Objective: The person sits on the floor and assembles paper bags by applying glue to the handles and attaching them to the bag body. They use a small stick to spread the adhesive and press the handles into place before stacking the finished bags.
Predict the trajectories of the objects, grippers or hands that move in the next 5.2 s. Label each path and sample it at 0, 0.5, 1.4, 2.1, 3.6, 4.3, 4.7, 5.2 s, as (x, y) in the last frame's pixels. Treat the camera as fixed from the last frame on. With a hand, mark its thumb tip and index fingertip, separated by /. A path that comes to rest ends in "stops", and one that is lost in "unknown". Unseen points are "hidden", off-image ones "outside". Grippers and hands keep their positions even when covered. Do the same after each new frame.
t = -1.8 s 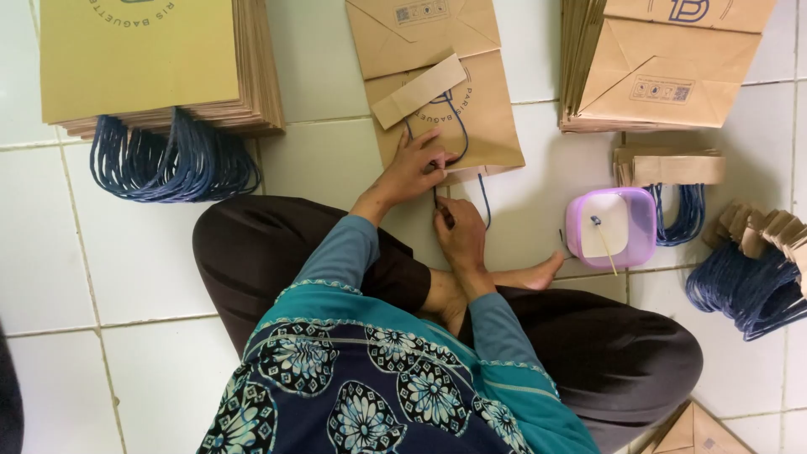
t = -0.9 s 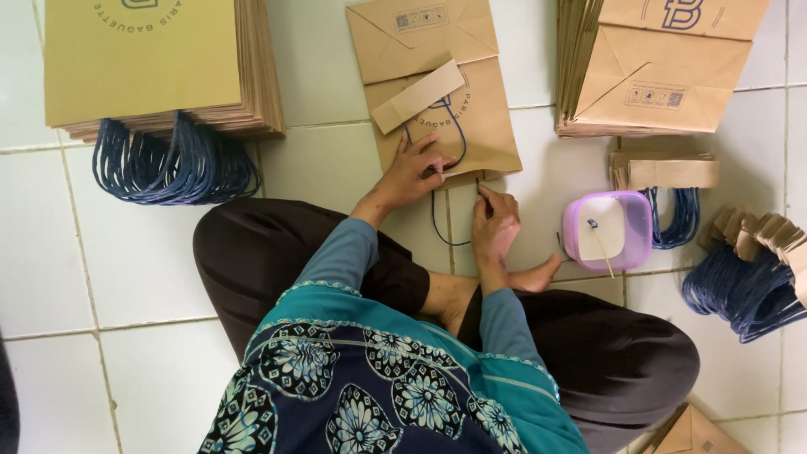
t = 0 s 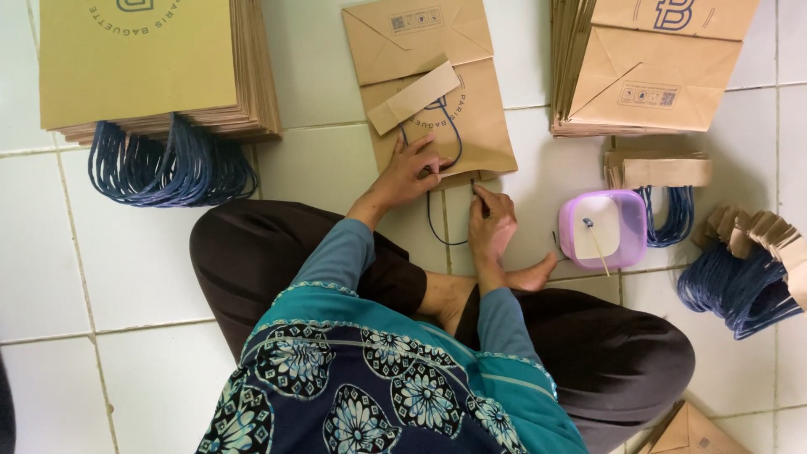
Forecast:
blue cord handle with paper strip: (421, 115) (421, 115) (421, 115) (421, 115) (555, 296) (685, 318) (737, 352) outside
thin glue stick with blue tip: (598, 247) (598, 247) (598, 247) (598, 247) (606, 244) (624, 258) (598, 247) (602, 247)
left hand: (442, 180)/(436, 177) (441, 181)/(436, 177) (437, 176)/(443, 145) (433, 169)/(440, 140) (490, 222)/(500, 211) (543, 241)/(562, 218) (546, 253)/(567, 230) (550, 264)/(577, 240)
right hand: (478, 198)/(476, 189) (478, 195)/(477, 187) (460, 152)/(482, 126) (422, 191)/(437, 155) (593, 246)/(610, 235) (607, 255)/(608, 249) (587, 262)/(590, 256) (590, 260)/(594, 255)

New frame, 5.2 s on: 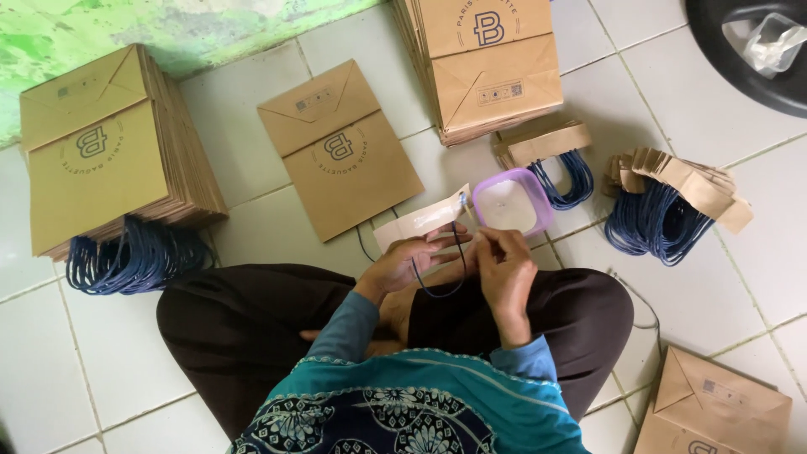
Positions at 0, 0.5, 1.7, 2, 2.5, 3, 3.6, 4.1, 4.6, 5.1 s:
blue cord handle with paper strip: (430, 237) (428, 239) (422, 236) (420, 234) (416, 234) (417, 235) (422, 235) (420, 234) (423, 235) (414, 237)
thin glue stick with blue tip: (473, 221) (475, 218) (468, 226) (439, 239) (449, 234) (469, 223) (482, 218) (451, 231) (433, 238) (513, 228)
left hand: (440, 248)/(461, 223) (438, 249)/(461, 227) (427, 252)/(450, 224) (430, 247)/(452, 219) (418, 246)/(446, 217) (420, 252)/(447, 221) (423, 253)/(447, 223) (426, 254)/(445, 211) (431, 248)/(452, 222) (425, 237)/(438, 219)
right hand: (480, 237)/(481, 231) (482, 234)/(483, 228) (479, 243)/(478, 236) (451, 255)/(449, 249) (465, 252)/(462, 244) (480, 241)/(481, 232) (490, 235)/(493, 229) (461, 251)/(462, 243) (444, 253)/(442, 247) (520, 231)/(519, 230)

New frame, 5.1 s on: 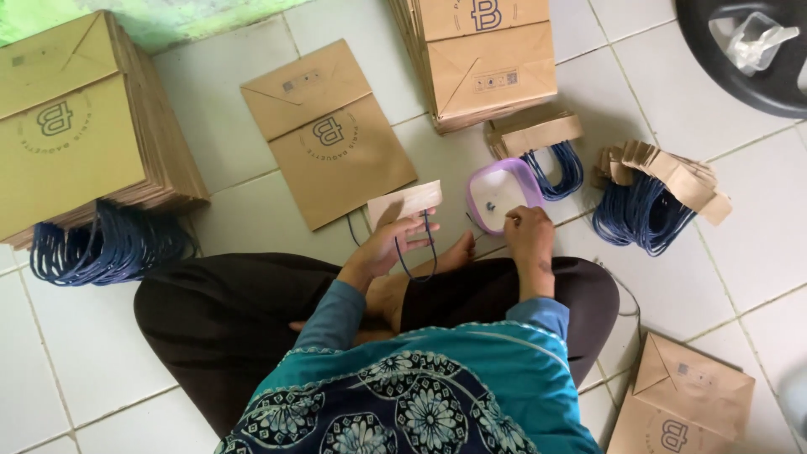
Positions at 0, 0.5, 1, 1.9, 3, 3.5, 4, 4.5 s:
thin glue stick with blue tip: (504, 216) (505, 211) (458, 210) (424, 223) (399, 234) (413, 230) (415, 231) (427, 227)
left hand: (421, 222)/(432, 204) (417, 236)/(439, 209) (417, 236)/(435, 204) (427, 242)/(441, 202) (439, 228)/(452, 222) (435, 225)/(449, 214) (445, 238)/(452, 222) (434, 241)/(449, 208)
right hand: (511, 219)/(510, 217) (513, 217)/(512, 214) (477, 223)/(472, 221) (442, 238)/(435, 233) (414, 242)/(411, 238) (434, 241)/(429, 238) (437, 240)/(431, 237) (443, 238)/(439, 233)

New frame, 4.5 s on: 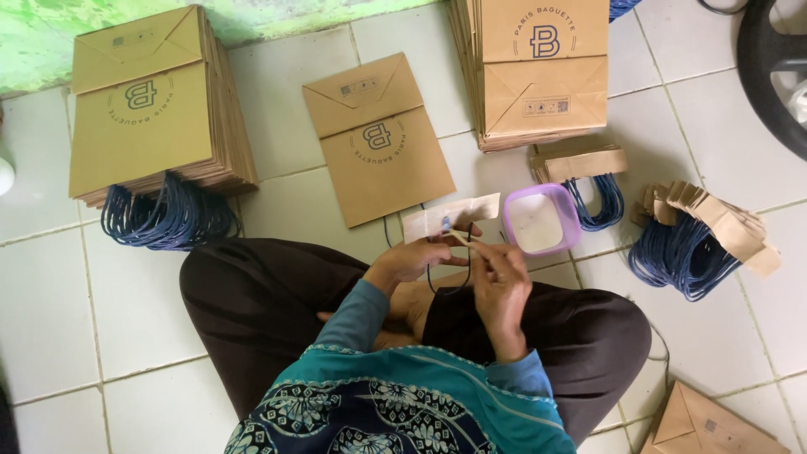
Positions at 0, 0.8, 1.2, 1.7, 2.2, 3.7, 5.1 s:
blue cord handle with paper strip: (451, 231) (455, 234) (432, 233) (403, 230) (447, 214) (396, 217) (391, 208)
thin glue stick with blue tip: (463, 240) (429, 239) (550, 227) (536, 231) stops
left hand: (467, 254)/(484, 225) (464, 263)/(480, 244) (439, 255)/(461, 221) (428, 259)/(436, 226) (392, 222)/(389, 190) (389, 203)/(387, 203) (379, 205)/(388, 191)
right hand: (476, 253)/(473, 247) (439, 248)/(440, 243) (554, 236)/(558, 234) (452, 229)/(453, 224) (491, 222)/(493, 221) (431, 210)/(433, 206) (421, 187)/(420, 187)

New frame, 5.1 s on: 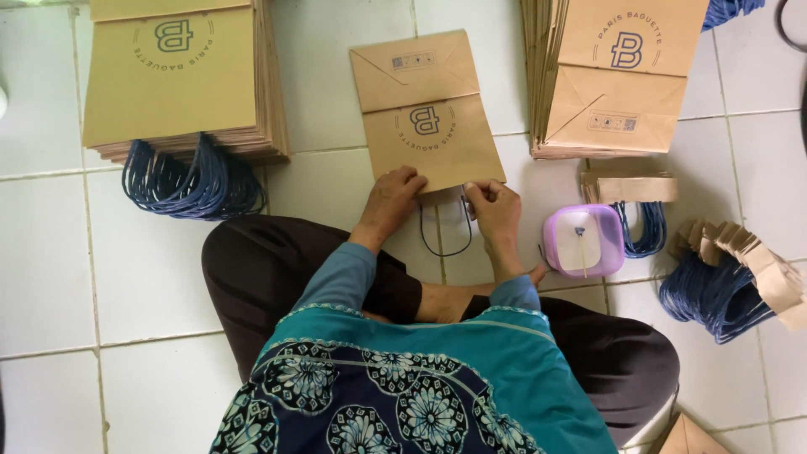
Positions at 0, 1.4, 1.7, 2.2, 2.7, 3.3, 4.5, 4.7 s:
blue cord handle with paper strip: (446, 212) (428, 160) (428, 160) (429, 204) (424, 218) stops
left hand: (413, 196)/(426, 183) (399, 178)/(404, 176) (394, 176)/(399, 182) (397, 177)/(402, 178) (407, 181)/(412, 156) (426, 185)/(430, 158) (426, 178)/(424, 150) (417, 169)/(415, 144)
right hand: (469, 187)/(467, 186) (464, 173)/(462, 172) (463, 174)/(465, 175) (469, 183)/(455, 174) (427, 195)/(430, 164) (422, 200)/(433, 170) (437, 145)/(451, 118) (434, 147)/(446, 117)

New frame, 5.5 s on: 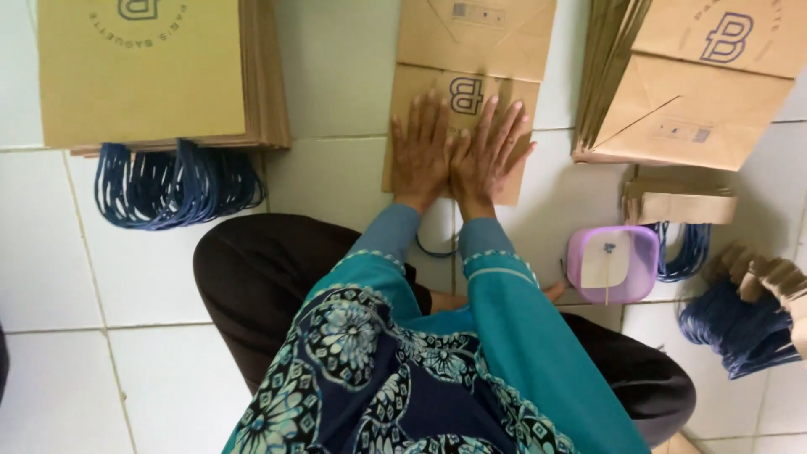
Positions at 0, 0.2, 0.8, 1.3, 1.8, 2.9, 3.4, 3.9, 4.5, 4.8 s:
brown paper bag with logo: (467, 91) (468, 91) (470, 88) (464, 90) (458, 94) (147, 4) (132, 3) stops
blue cord handle with paper strip: (438, 228) (438, 228) (438, 228) (438, 232) (409, 277) hidden hidden hidden hidden hidden
blue cord handle with paper strip: (438, 224) (438, 224) (438, 224) (440, 229) (414, 272) hidden hidden hidden hidden hidden
brown paper bag with logo: (724, 43) (724, 43) (724, 43) (724, 43) (724, 43) (724, 43) (724, 43) (715, 37) (752, 9) (633, 247)
left hand: (453, 135)/(449, 100) (439, 148)/(428, 113) (449, 158)/(445, 120) (401, 173)/(379, 146) (379, 168)/(365, 129) (66, 102)/(46, 75) (384, 100)/(376, 54) (632, 108)/(600, 78) (636, 96)/(611, 61) (479, 129)/(438, 52)
right hand: (463, 132)/(493, 99) (466, 130)/(497, 99) (463, 117)/(495, 81) (500, 181)/(526, 160) (517, 193)/(528, 173) (209, 104)/(234, 53) (518, 167)/(529, 147) (685, 168)/(710, 164) (651, 138)/(646, 149) (726, 294)/(729, 265)

